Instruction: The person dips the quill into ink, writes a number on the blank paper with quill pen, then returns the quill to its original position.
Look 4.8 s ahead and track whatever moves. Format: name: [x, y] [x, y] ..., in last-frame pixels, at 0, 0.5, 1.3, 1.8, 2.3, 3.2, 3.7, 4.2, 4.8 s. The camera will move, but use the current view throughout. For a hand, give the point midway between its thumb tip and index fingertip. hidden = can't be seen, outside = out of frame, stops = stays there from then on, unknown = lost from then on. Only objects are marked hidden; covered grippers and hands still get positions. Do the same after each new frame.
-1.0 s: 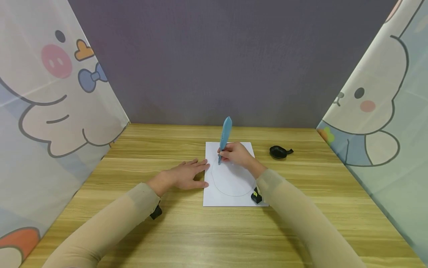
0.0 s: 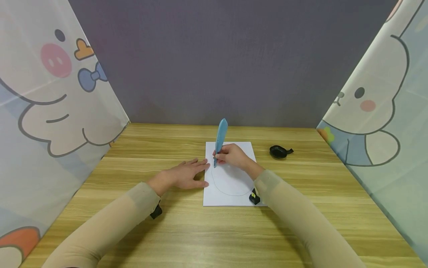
blue feather quill pen: [220, 141] [220, 141] [219, 143] [231, 139] [249, 142] [259, 144] [262, 142] [267, 141] [263, 150]
right hand: [213, 157] [212, 159] [212, 159] [223, 156] [240, 157] [254, 151] [258, 148] [264, 147] [259, 153]

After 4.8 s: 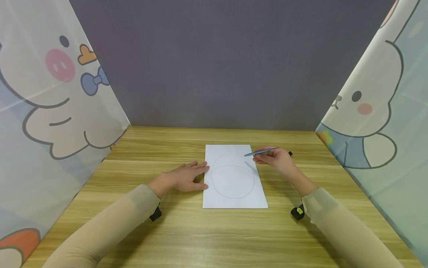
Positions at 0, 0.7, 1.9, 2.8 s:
blue feather quill pen: [262, 152] [259, 160] [301, 164] hidden
right hand: [258, 155] [260, 155] [304, 159] unknown

